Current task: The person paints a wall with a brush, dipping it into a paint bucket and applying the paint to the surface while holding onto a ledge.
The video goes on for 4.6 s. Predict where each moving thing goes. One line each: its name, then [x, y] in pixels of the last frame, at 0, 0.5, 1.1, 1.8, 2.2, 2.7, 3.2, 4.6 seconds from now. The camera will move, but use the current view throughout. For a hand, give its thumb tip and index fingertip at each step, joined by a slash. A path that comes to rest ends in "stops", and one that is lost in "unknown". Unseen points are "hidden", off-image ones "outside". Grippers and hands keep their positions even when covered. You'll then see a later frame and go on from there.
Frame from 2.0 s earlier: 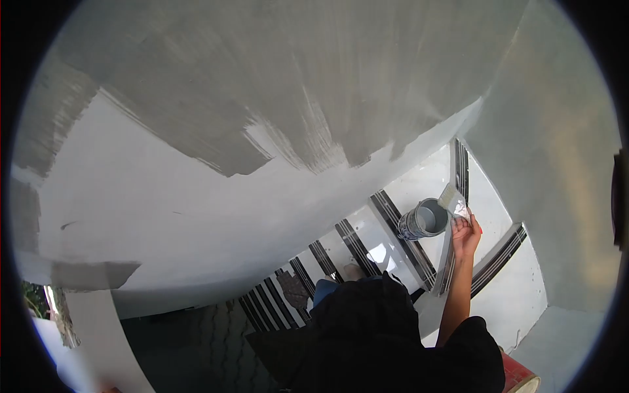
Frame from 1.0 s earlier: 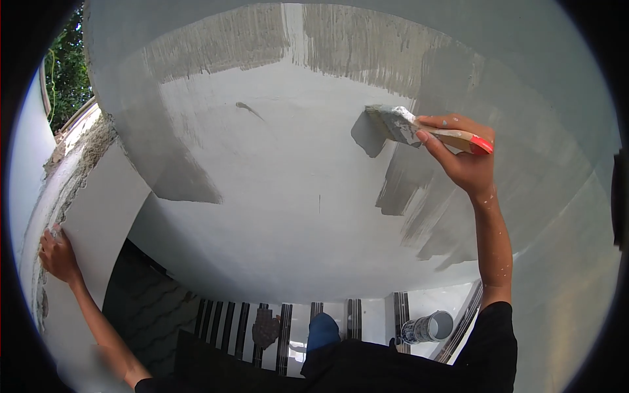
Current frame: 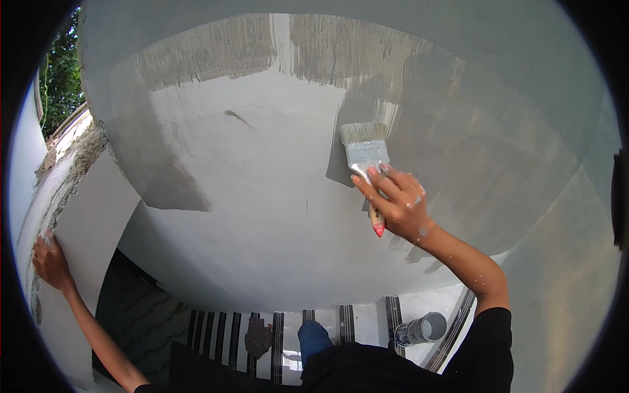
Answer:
wide paintbrush with red-tipped wooden handle: [370, 171] [361, 190] [389, 125] [428, 109] [434, 129] [485, 105] [470, 106] [408, 151]
right hand: [374, 193]/[358, 179] [372, 196]/[363, 189] [391, 150]/[377, 134] [438, 128]/[426, 113] [442, 151]/[432, 141] [484, 127]/[482, 116] [473, 125]/[469, 115] [404, 171]/[400, 162]

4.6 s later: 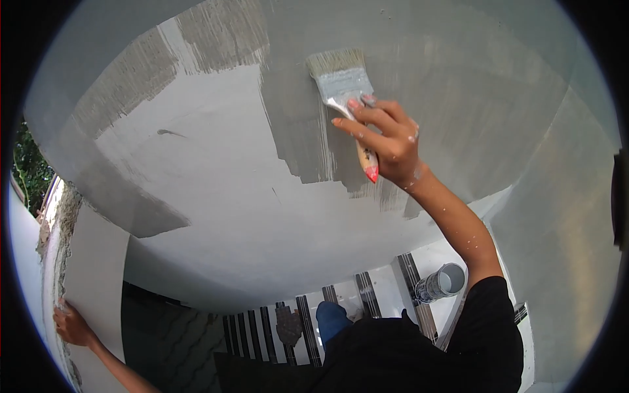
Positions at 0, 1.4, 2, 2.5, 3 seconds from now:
wide paintbrush with red-tipped wooden handle: [350, 106] [324, 221] [257, 73] [287, 197] [252, 111]
right hand: [353, 130]/[343, 122] [330, 240]/[317, 231] [268, 79]/[247, 72] [296, 205]/[278, 203] [263, 126]/[244, 129]

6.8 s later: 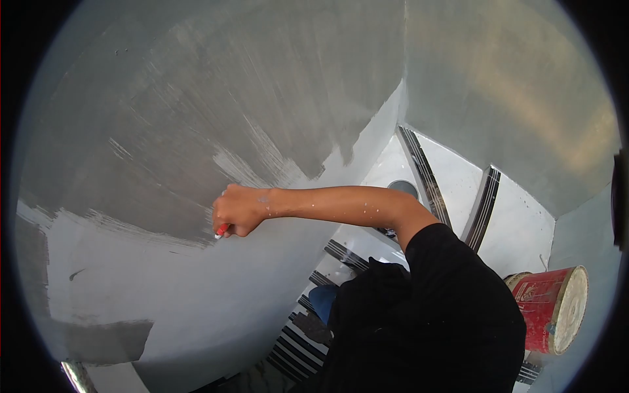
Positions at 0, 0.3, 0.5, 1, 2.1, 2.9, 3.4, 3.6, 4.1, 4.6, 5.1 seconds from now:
wide paintbrush with red-tipped wooden handle: hidden [77, 163] [70, 147] [242, 247] [267, 246] [247, 240] [241, 229] [224, 214] [225, 212] [214, 193] [282, 219]

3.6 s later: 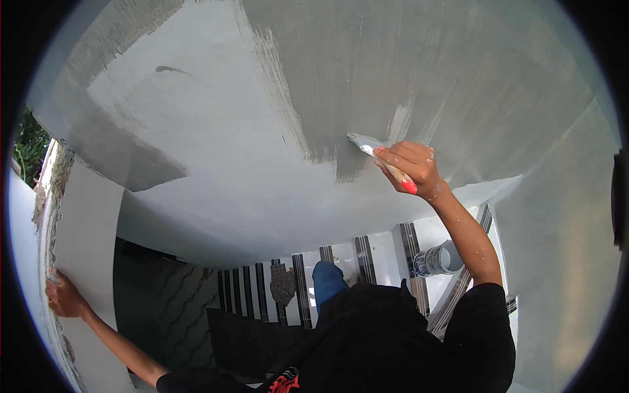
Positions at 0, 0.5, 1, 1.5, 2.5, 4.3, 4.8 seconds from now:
wide paintbrush with red-tipped wooden handle: [376, 155] [380, 156] [395, 136] [385, 195] [465, 15] hidden hidden
right hand: [380, 163]/[375, 156] [381, 167]/[379, 160] [400, 142]/[398, 134] [383, 203]/[380, 196] [459, 29]/[459, 18] unknown

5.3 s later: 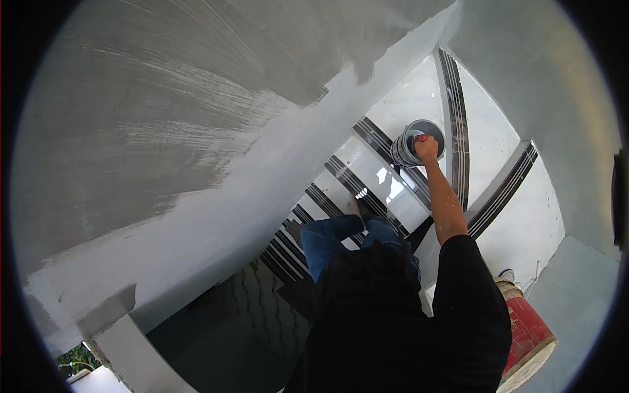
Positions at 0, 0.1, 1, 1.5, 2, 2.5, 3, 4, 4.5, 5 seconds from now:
wide paintbrush with red-tipped wooden handle: hidden [419, 139] [438, 147] [448, 150] [390, 143] [269, 140] [299, 142] [280, 125] [266, 132] [306, 147]

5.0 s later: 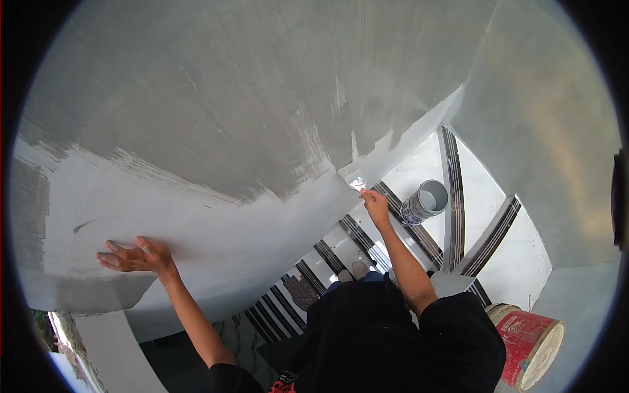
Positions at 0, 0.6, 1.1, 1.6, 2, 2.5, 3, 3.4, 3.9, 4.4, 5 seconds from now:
wide paintbrush with red-tipped wooden handle: [359, 185] [372, 151] [364, 191] [371, 158] [369, 188] [382, 162] [367, 155] [361, 115] [369, 107] [371, 100] [362, 196]
right hand: [362, 190]/[360, 198] [378, 158]/[372, 167] [366, 194]/[366, 200] [376, 168]/[370, 176] [372, 189]/[372, 196] [387, 169]/[384, 178] [373, 162]/[373, 173] [371, 131]/[362, 139] [379, 128]/[368, 135] [380, 120]/[367, 130] [365, 197]/[366, 202]

